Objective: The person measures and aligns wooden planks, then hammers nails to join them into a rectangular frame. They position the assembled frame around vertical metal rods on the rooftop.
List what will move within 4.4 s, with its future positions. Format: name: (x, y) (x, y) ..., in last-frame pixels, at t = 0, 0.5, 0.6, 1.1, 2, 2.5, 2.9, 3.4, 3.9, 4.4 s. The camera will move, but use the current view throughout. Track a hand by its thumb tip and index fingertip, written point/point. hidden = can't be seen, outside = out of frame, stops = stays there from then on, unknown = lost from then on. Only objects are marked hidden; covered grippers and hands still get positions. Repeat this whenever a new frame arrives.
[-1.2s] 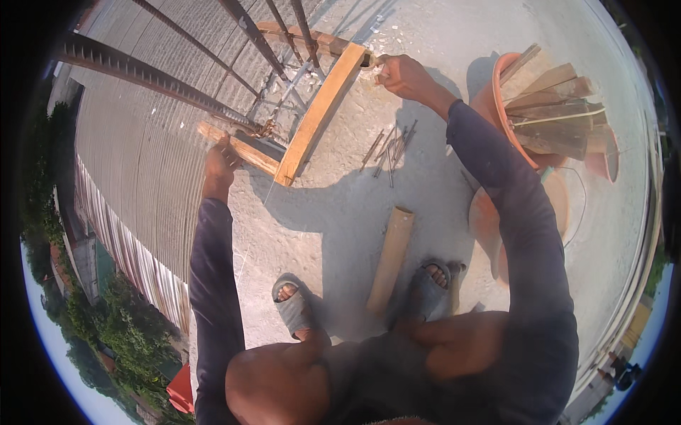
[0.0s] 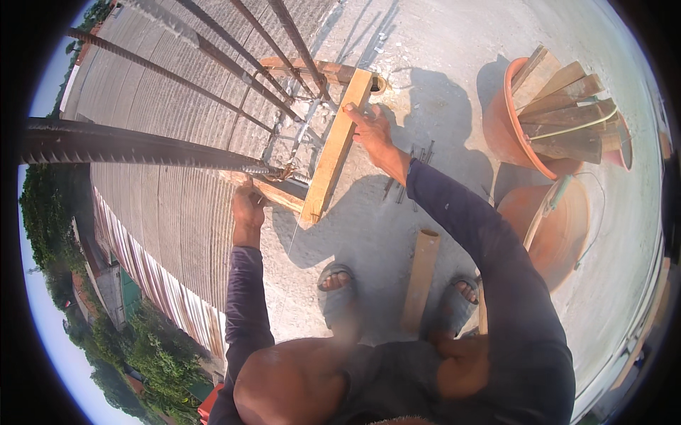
U-shaped wooden plank frame: (337, 147) (349, 152) (347, 151) (343, 153) (345, 152) (344, 151) (344, 151) (344, 149) (344, 149) (353, 153)
left hand: (245, 181)/(251, 180) (256, 180)/(251, 178) (255, 180)/(250, 178) (253, 181)/(258, 181) (257, 175)/(256, 180) (257, 174)/(250, 179) (262, 175)/(252, 180) (261, 174)/(251, 180) (267, 178)/(253, 180) (273, 182)/(256, 184)
right hand: (345, 110)/(377, 111) (356, 119)/(381, 113) (353, 119)/(379, 112) (349, 114)/(366, 112) (357, 114)/(382, 114) (355, 112)/(377, 111) (352, 112)/(372, 111) (351, 113)/(378, 111) (345, 121)/(381, 106) (356, 121)/(385, 109)

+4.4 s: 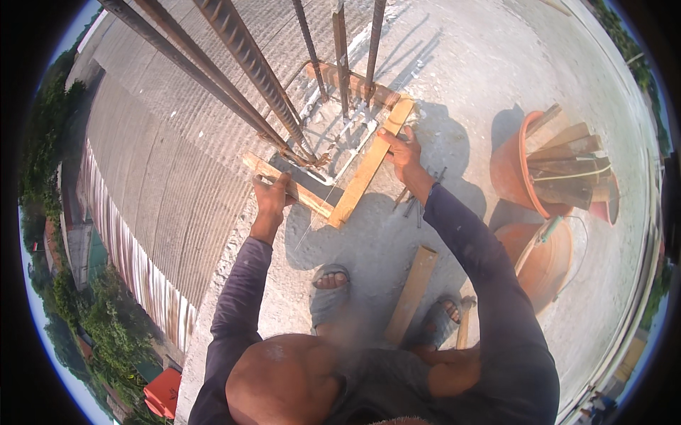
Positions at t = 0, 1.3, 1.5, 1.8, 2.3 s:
U-shaped wooden plank frame: (370, 163) (425, 195) (451, 211) (481, 243) (545, 275)
left hand: (289, 172)/(269, 171) (301, 221)/(302, 226) (297, 218)/(298, 221) (307, 219)/(306, 221) (304, 210)/(299, 207)
right hand: (380, 134)/(406, 130) (427, 166)/(451, 149) (455, 179)/(471, 162) (485, 206)/(501, 183) (550, 236)/(574, 194)

